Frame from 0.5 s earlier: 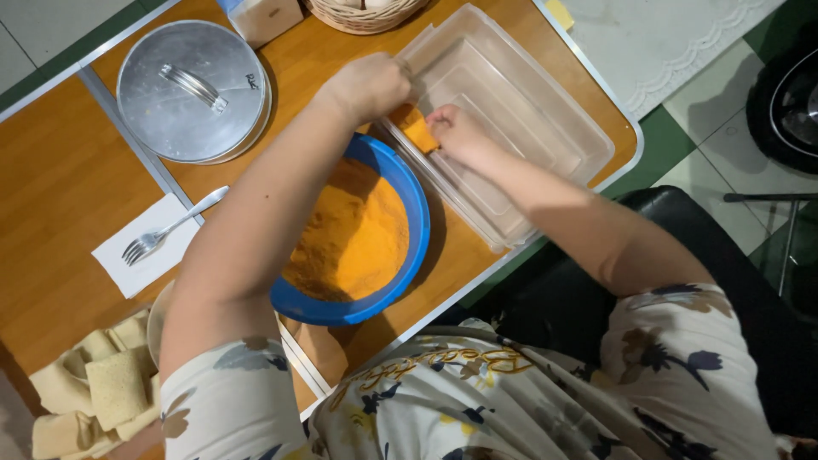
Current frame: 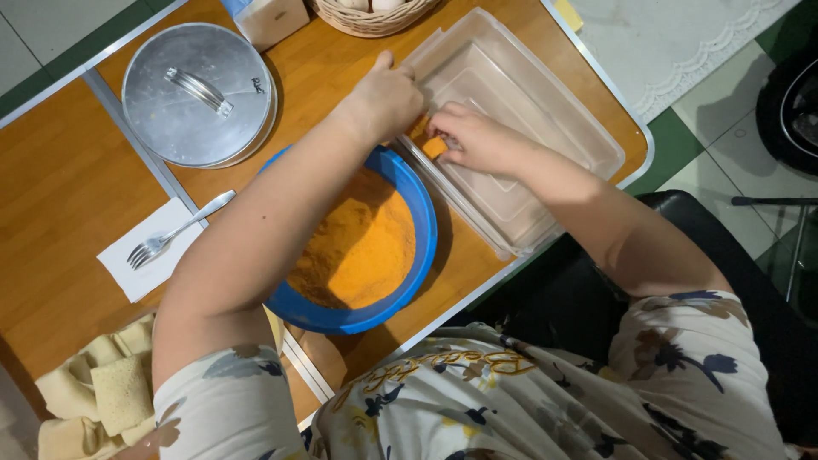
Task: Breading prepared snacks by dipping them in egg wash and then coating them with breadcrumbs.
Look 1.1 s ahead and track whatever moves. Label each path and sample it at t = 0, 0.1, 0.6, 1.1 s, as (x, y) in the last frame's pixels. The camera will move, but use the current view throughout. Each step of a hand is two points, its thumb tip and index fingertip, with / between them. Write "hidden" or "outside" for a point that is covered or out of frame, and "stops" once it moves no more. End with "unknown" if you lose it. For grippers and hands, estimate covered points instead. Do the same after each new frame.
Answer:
left hand: (392, 128)/(399, 119) (391, 127)/(398, 117) (401, 107)/(416, 96) (392, 114)/(388, 109)
right hand: (438, 164)/(429, 136) (436, 161)/(428, 136) (439, 134)/(426, 115) (433, 114)/(408, 97)

